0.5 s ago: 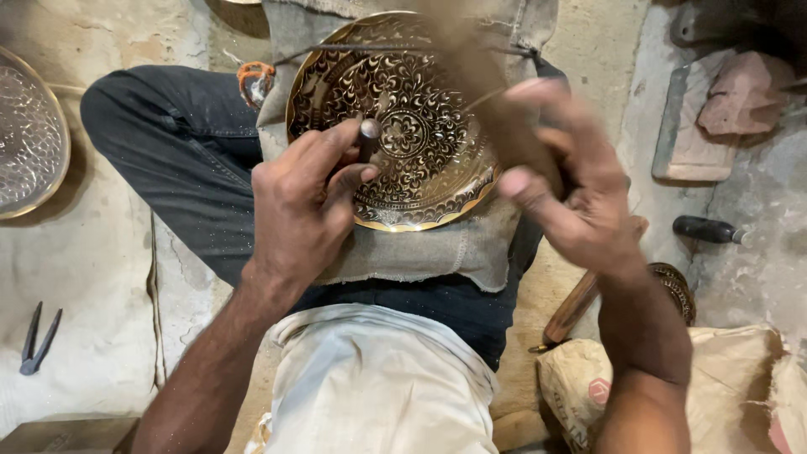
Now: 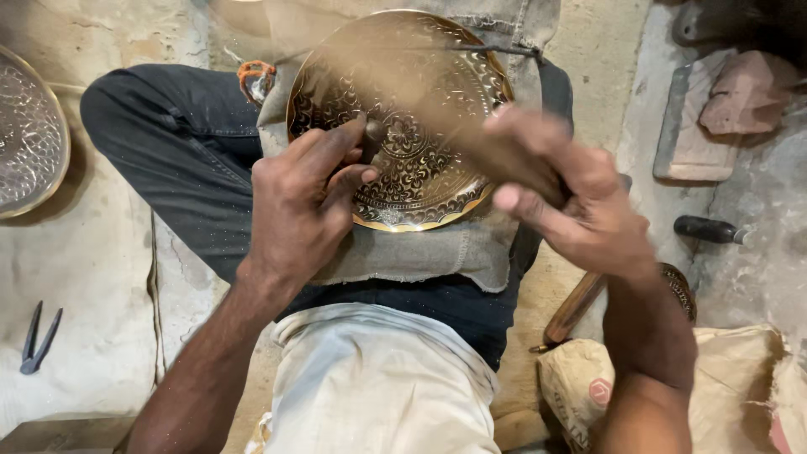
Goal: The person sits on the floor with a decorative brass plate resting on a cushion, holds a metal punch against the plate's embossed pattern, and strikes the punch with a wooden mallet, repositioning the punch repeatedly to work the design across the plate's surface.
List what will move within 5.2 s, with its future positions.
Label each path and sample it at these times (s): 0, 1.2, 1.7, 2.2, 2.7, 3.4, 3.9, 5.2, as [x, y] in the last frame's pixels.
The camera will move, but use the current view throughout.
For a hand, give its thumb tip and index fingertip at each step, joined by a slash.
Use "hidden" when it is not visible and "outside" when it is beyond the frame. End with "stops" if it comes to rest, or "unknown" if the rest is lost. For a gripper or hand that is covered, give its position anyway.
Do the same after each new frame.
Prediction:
wooden mallet stick: [422, 98] [415, 148] [439, 90] [548, 74] [509, 82] [471, 112] [614, 79] [430, 134]
metal punch: [372, 134] hidden [400, 135] [402, 129] [405, 131] [409, 133] [411, 135] hidden
left hand: [371, 164]/[368, 141] [360, 169]/[374, 160] [386, 153]/[398, 113] [388, 151]/[400, 116] [392, 150]/[403, 121] [386, 154]/[409, 130] [389, 156]/[409, 120] [371, 156]/[410, 131]
right hand: [504, 192]/[506, 122] [508, 237]/[520, 174] [524, 205]/[567, 133] [553, 168]/[606, 82] [550, 178]/[593, 112] [523, 201]/[537, 140] [563, 192]/[600, 120] [543, 228]/[582, 162]

